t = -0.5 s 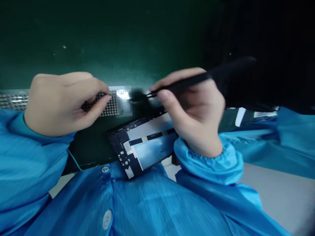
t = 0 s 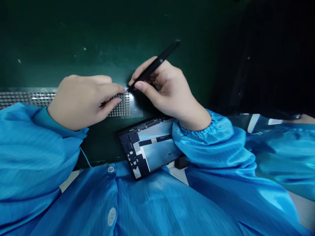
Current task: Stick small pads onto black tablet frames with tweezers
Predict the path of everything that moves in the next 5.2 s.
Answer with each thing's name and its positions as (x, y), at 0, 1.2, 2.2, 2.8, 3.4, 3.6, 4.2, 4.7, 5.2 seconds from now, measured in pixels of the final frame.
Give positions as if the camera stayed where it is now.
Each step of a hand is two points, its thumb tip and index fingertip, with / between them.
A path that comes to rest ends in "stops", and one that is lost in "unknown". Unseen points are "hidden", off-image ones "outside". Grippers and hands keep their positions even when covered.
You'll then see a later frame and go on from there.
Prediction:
black tweezers: (154, 66) (233, 162) hidden outside (268, 143) hidden (149, 60) (163, 117) (145, 152)
black tablet frame: (153, 146) (176, 143) hidden hidden hidden hidden hidden hidden hidden
left hand: (122, 97)/(120, 92) (166, 155)/(149, 118) (90, 92)/(83, 92) (135, 92)/(126, 83) (158, 128)/(149, 117) (125, 94)/(124, 87) (115, 100)/(119, 93) (114, 98)/(119, 90) (115, 99)/(118, 89)
right hand: (127, 87)/(134, 78) (208, 154)/(214, 154) unknown

